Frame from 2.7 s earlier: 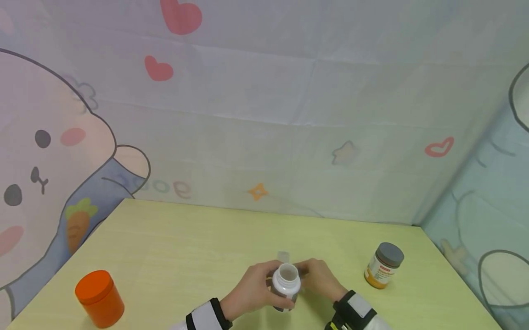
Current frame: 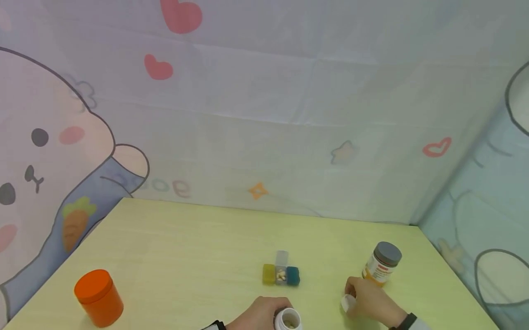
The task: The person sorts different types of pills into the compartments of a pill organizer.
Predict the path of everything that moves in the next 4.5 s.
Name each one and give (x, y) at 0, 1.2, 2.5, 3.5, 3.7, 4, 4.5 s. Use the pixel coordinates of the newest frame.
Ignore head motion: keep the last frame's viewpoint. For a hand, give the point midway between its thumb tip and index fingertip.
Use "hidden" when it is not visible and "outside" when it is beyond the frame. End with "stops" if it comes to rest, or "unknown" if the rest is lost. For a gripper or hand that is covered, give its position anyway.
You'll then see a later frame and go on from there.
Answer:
white bottle cap: (349, 303) (305, 295) (290, 318) stops
right hand: (349, 293) (305, 284) (282, 299) (276, 293) (277, 296) (287, 298) (292, 302)

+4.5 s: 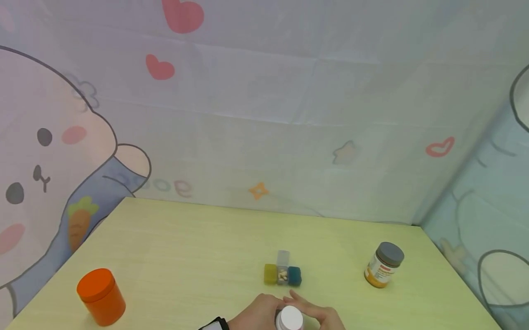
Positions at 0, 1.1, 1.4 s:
left hand: (301, 316) (285, 254) (281, 252)

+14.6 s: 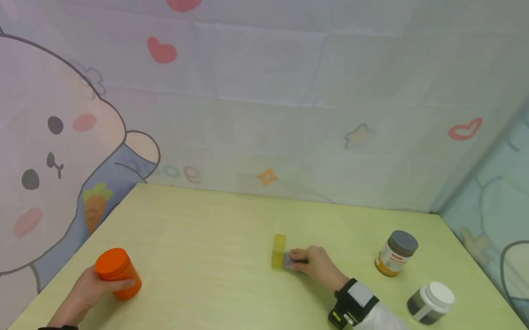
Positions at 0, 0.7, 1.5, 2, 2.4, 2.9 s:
orange pill bottle with orange lid: (119, 274) (137, 253) (244, 256) (284, 296) (292, 309) (292, 311)
left hand: (145, 265) (164, 249) (262, 256) (298, 292) (303, 307) (303, 308)

